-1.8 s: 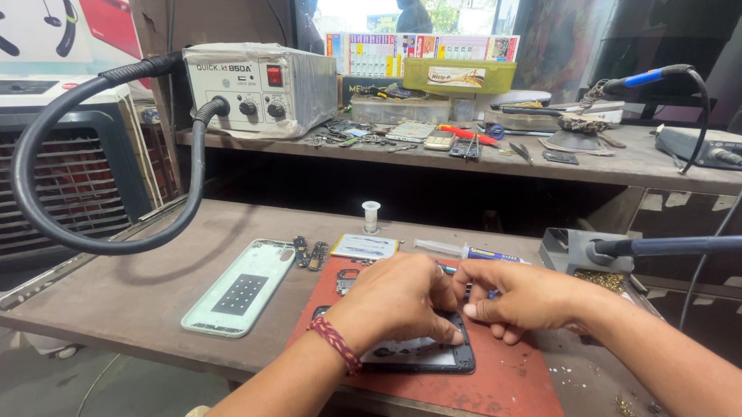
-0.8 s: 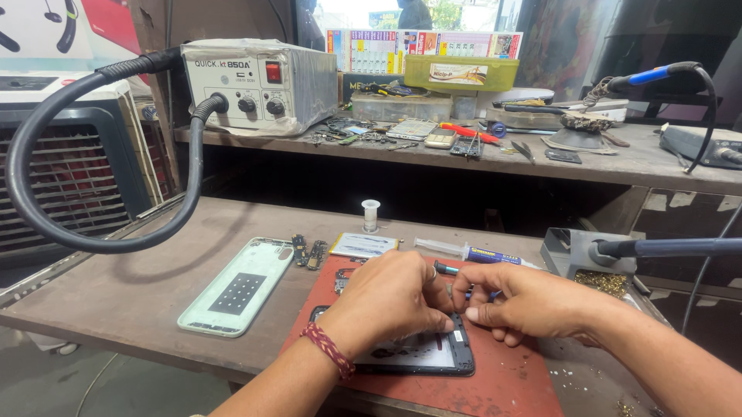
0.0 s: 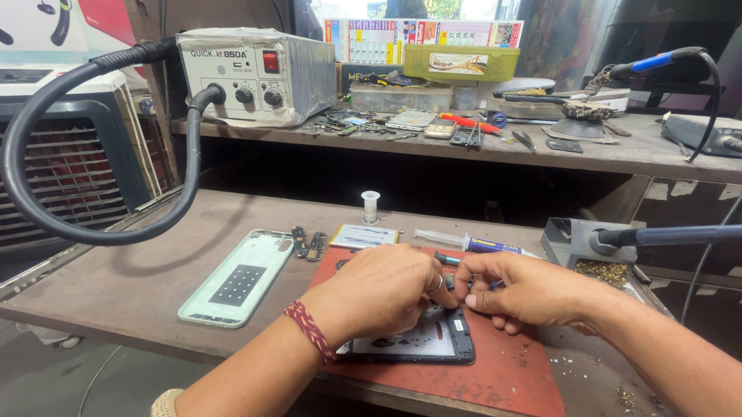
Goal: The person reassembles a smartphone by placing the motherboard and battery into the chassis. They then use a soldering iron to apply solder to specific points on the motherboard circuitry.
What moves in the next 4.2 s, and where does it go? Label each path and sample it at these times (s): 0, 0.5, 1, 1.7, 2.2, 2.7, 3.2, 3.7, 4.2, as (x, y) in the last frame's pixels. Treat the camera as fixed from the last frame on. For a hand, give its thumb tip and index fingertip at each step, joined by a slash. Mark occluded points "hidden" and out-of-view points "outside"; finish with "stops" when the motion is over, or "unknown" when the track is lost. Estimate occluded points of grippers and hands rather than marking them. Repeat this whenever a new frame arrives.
black speaker module with white label: (460, 330) (461, 330) (465, 330) (461, 333) (463, 331) (465, 339) (462, 337) (462, 315) (471, 296)
left hand: (416, 305)/(450, 306) (411, 308)/(450, 311) (404, 312)/(453, 307) (446, 314)/(449, 297) (448, 316)/(448, 301) (460, 312)/(451, 304) (455, 303)/(446, 302) (453, 276)/(455, 281) (449, 276)/(457, 273)
right hand: (459, 299)/(466, 304) (457, 307)/(464, 304) (457, 313)/(463, 304) (455, 312)/(459, 304) (462, 309)/(461, 306) (458, 310)/(465, 311) (460, 300)/(466, 314) (464, 287)/(473, 304) (481, 269)/(483, 285)

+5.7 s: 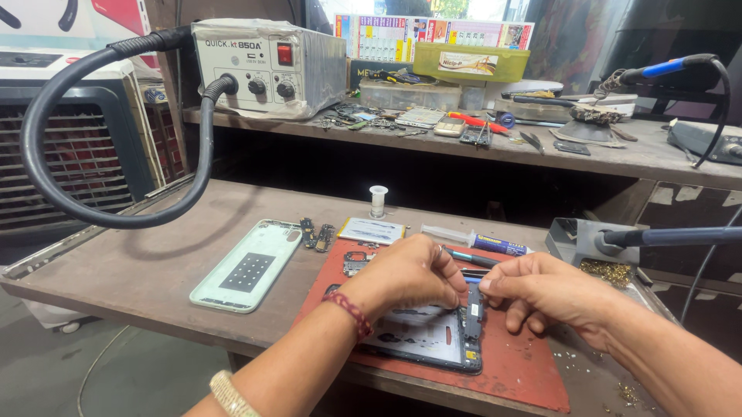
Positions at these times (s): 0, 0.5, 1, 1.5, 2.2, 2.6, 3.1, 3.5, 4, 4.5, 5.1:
black speaker module with white label: (474, 310) (474, 317) (473, 325) (472, 323) (473, 328) stops
left hand: (452, 305)/(458, 296) (455, 304)/(462, 289) (457, 301)/(463, 289) (459, 303)/(460, 290) (464, 295)/(463, 289) (466, 319)/(463, 300) (466, 327)/(462, 307) (461, 330)/(457, 307) (465, 354)/(455, 303) (467, 350)/(458, 297) (464, 362)/(460, 307)
right hand: (478, 282)/(489, 301) (478, 288)/(486, 306) (472, 294)/(483, 313) (472, 292)/(483, 311) (470, 300)/(483, 315) (472, 300)/(487, 317) (472, 302)/(485, 317) (466, 319)/(479, 316) (469, 332)/(477, 316) (469, 339)/(483, 320) (471, 355)/(479, 321)

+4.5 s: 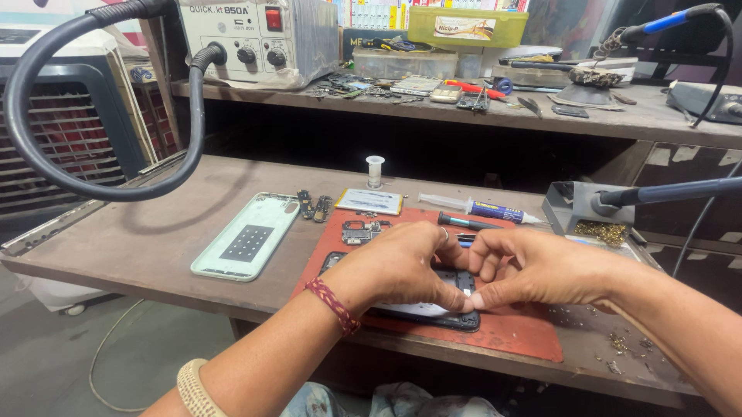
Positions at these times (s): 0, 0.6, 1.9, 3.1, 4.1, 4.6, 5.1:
left hand: (462, 313)/(453, 263) (459, 324)/(455, 272) (454, 304)/(453, 270) (456, 302)/(456, 274) (453, 276)/(450, 263) (456, 277)/(447, 251) (459, 273)/(448, 254)
right hand: (464, 303)/(478, 285) (466, 318)/(474, 285) (459, 300)/(475, 281) (460, 279)/(473, 281) (458, 282)/(467, 273) stops

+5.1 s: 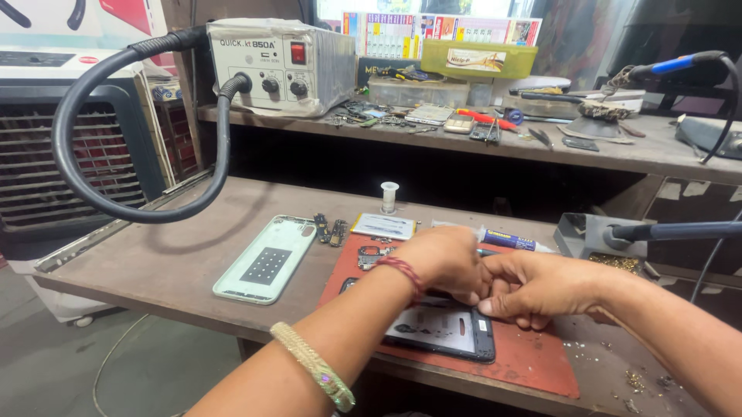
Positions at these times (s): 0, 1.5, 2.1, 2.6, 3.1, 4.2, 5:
phone motherboard: (372, 257) (372, 257) (372, 257) (372, 257) (372, 257) (379, 259) (379, 239)
left hand: (474, 301)/(463, 281) (468, 304)/(461, 293) (467, 301)/(460, 289) (469, 309)/(460, 296) (456, 304)/(454, 289) (364, 272)/(369, 247) (360, 236)/(367, 219)
right hand: (475, 310)/(483, 305) (475, 302)/(483, 305) (479, 303)/(487, 305) (480, 312)/(485, 309) (477, 316)/(485, 301) (390, 275)/(392, 246) (400, 220)/(398, 207)

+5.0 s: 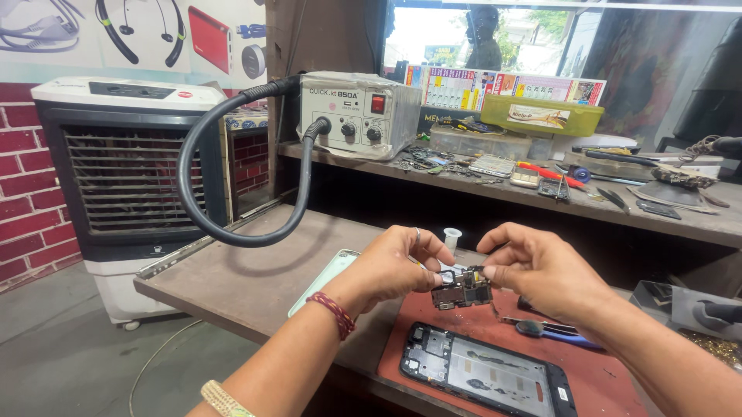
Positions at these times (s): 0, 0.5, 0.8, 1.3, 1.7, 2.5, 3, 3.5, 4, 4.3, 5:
phone motherboard: (461, 288) (458, 290) (444, 303) (435, 326) (434, 323) (442, 288) (437, 342) (432, 348) stops
left hand: (440, 282)/(447, 266) (430, 290)/(435, 276) (425, 285)/(432, 278) (418, 288)/(431, 276) (416, 291)/(433, 281) (426, 296)/(431, 284) (411, 328)/(435, 317) (409, 344)/(432, 324) (412, 349)/(435, 325) (411, 353)/(436, 331) (411, 362)/(429, 339)
right hand: (483, 272)/(480, 258) (470, 264)/(471, 260) (454, 279)/(446, 282) (449, 297)/(446, 293) (451, 296)/(445, 297) (464, 283)/(455, 303) (451, 312)/(448, 314) (452, 323)/(444, 320) (445, 329)/(441, 327) (441, 333)/(438, 329) (439, 349)/(436, 324)

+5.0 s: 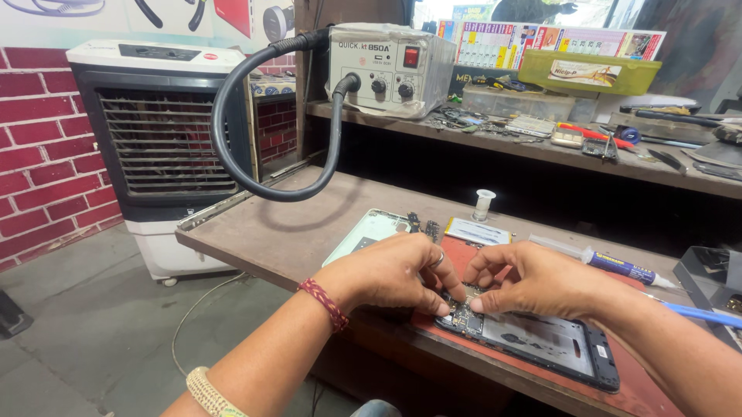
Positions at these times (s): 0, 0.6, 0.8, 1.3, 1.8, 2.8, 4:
right hand: (469, 308)/(466, 285) (471, 312)/(470, 295) (466, 320)/(464, 289) stops

